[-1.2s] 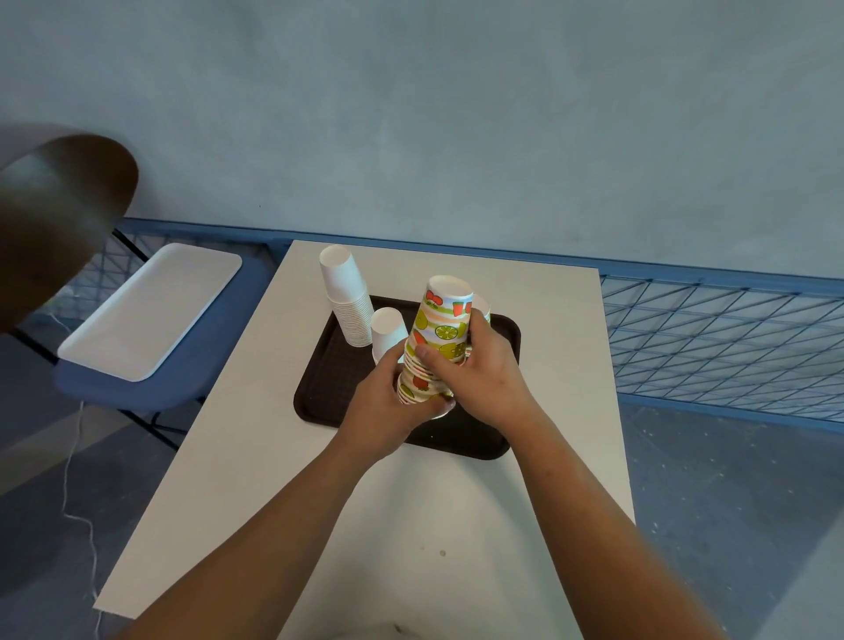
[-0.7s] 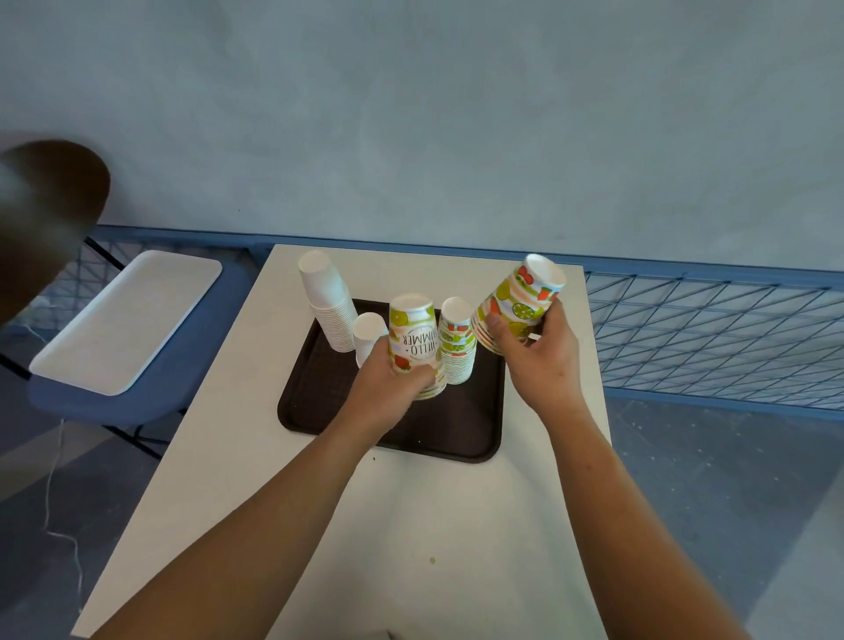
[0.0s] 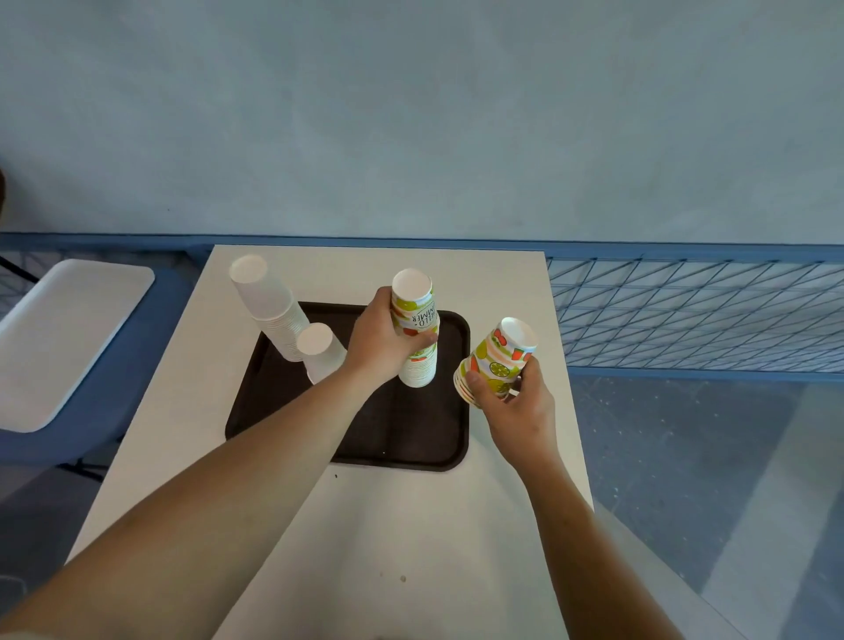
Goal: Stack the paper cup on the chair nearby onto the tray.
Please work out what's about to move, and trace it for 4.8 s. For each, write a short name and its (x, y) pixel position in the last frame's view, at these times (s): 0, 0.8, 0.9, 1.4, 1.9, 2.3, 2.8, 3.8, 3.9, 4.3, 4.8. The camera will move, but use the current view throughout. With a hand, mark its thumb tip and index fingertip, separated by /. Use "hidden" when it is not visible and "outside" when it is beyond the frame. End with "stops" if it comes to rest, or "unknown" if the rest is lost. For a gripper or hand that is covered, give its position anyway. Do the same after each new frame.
fruit-print paper cup stack with red top band: (497, 360) (471, 359) (467, 356) (439, 315) (424, 263) (411, 301) (412, 310) (423, 318) (425, 322) (428, 328) (443, 321)
Hello Summer paper cup stack: (414, 310) (406, 323) (378, 335) (378, 335) (378, 335) (378, 335) (370, 356) (398, 353) (401, 354) stops
fruit-print paper cup stack with white rims: (418, 364) (418, 364) (418, 364) (418, 364) (418, 364) (418, 364) (418, 364) (412, 373) (414, 375) (416, 381) (405, 380)
short white paper cup stack: (322, 352) (322, 352) (322, 352) (322, 352) (322, 352) (322, 352) (313, 374) (337, 361) (341, 357) (348, 350) (326, 347)
left hand: (436, 334)/(406, 297) (425, 344)/(385, 288) (418, 341)/(376, 286) (400, 346)/(375, 301) (369, 343)/(346, 297) (333, 349)/(316, 305) (327, 366)/(322, 307) (331, 344)/(344, 308) (336, 338)/(349, 303) (345, 332)/(355, 294) (283, 292)/(275, 232)
right hand: (472, 375)/(501, 351) (449, 373)/(477, 346) (444, 370)/(473, 342) (411, 329)/(436, 306) (391, 284)/(429, 249) (386, 318)/(420, 288) (387, 324)/(413, 257) (406, 329)/(407, 281) (408, 332)/(409, 283) (408, 336)/(418, 283) (341, 302)/(343, 252)

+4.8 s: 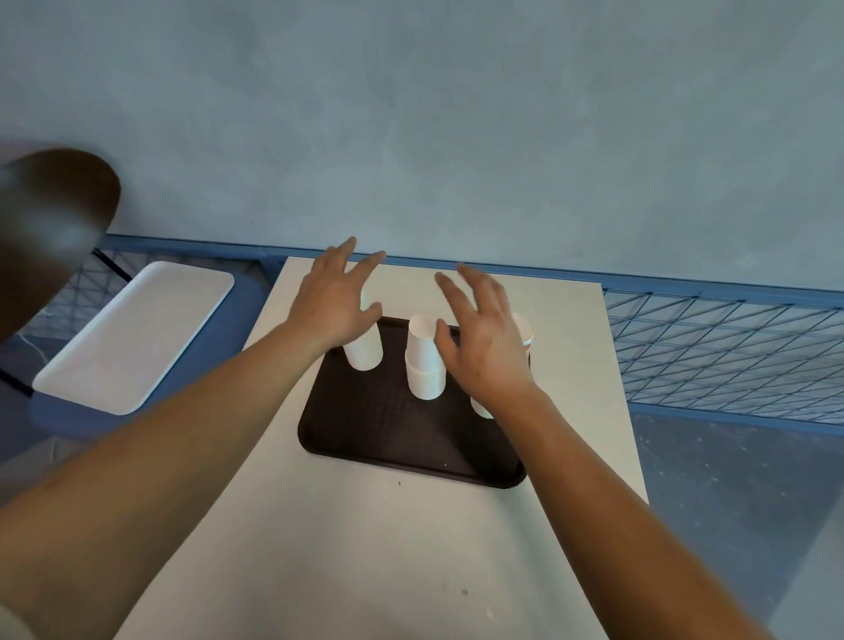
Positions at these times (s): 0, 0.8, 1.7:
short white paper cup stack: (425, 358) (404, 359) (398, 368)
tall white paper cup stack: (360, 333) (332, 336) (326, 357)
left hand: (379, 305)/(376, 250) (349, 319)/(369, 284) (344, 341)/(364, 306)
right hand: (442, 317)/(448, 273) (410, 341)/(413, 305) (404, 355)/(406, 317)

